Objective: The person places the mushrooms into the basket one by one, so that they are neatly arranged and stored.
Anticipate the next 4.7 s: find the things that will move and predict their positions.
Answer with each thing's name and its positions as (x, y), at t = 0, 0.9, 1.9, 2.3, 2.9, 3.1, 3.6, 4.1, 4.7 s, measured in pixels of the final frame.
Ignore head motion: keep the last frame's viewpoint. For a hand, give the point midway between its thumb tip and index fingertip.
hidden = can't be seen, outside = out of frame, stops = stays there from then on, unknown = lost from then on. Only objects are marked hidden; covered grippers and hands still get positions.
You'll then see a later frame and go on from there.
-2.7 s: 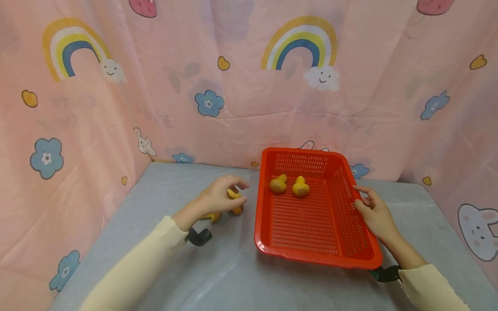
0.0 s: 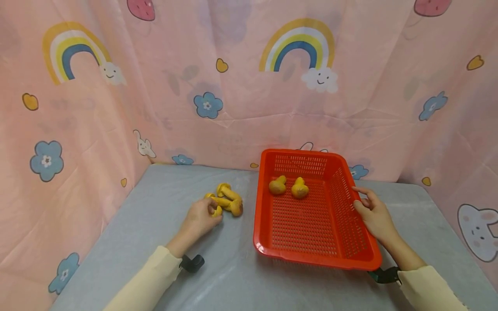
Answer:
yellow toy mushroom: (216, 211) (211, 212) (211, 213) (211, 214) (217, 205) (221, 201) (228, 194) (241, 188) (258, 172)
left hand: (227, 212) (222, 212) (221, 213) (221, 213) (226, 204) (229, 200) (236, 194) (249, 188) (265, 173)

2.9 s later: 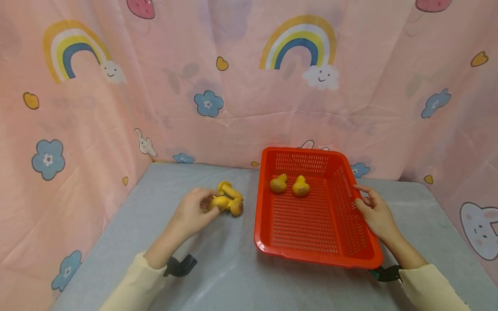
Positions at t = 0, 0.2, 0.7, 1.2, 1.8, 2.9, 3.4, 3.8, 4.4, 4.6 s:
yellow toy mushroom: (218, 203) (222, 200) (229, 193) (242, 187) (259, 171) (293, 159) (303, 162) (309, 169) (317, 177) (318, 179)
left hand: (227, 203) (230, 199) (237, 193) (250, 187) (266, 171) (300, 160) (310, 163) (317, 170) (324, 177) (326, 179)

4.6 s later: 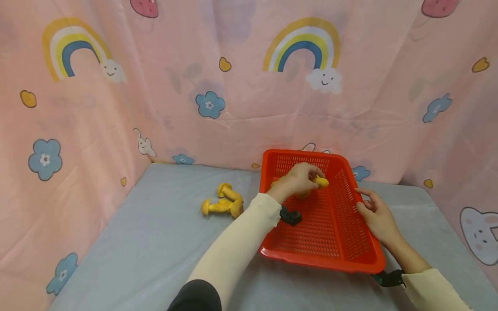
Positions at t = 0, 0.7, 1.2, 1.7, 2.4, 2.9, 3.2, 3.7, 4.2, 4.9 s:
yellow toy mushroom: (320, 182) (326, 188) (326, 190) (325, 191) (325, 195) (325, 194) (324, 194) stops
left hand: (327, 182) (334, 189) (334, 191) (333, 192) (333, 195) (335, 193) (338, 188) (338, 179) (326, 176) (308, 175)

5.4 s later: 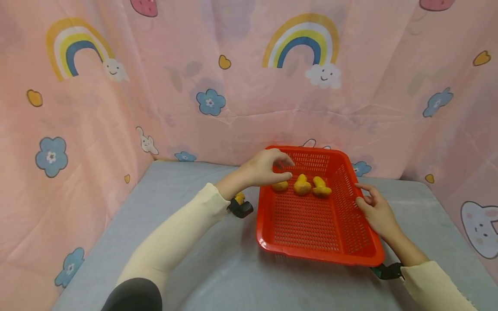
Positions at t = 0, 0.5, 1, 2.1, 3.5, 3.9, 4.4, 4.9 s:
left hand: (298, 173) (290, 175) (271, 178) (232, 193) (219, 201) stops

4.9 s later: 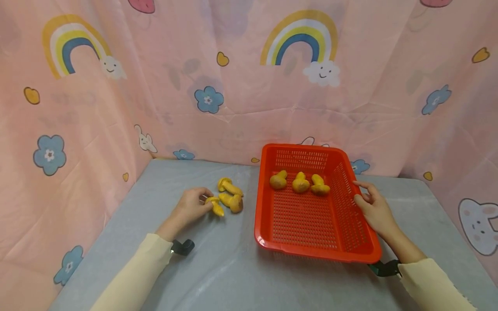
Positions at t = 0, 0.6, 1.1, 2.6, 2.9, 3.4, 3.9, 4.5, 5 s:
yellow toy mushroom with long stem: (216, 206) (227, 195) (252, 188) (283, 207) (282, 209) (280, 212) (277, 213) stops
left hand: (220, 200) (230, 188) (254, 180) (289, 197) (289, 200) (289, 204) stops

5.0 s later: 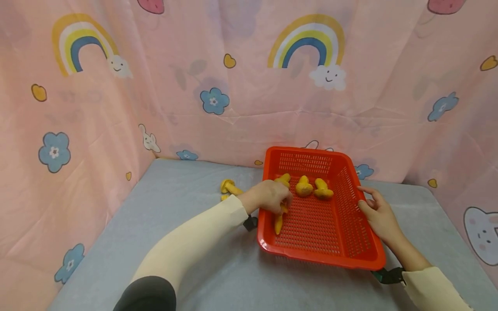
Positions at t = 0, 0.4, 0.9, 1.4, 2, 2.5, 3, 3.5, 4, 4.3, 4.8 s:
yellow toy mushroom with brownish cap: (237, 207) (237, 207) (237, 207) (237, 207) (237, 207) (237, 207) (237, 204) (238, 202) (237, 201) (237, 199) (235, 188)
left hand: (292, 210) (294, 205) (286, 190) (272, 193) (257, 200) (248, 202) (248, 203) (248, 204) (248, 204) (246, 201) (245, 193)

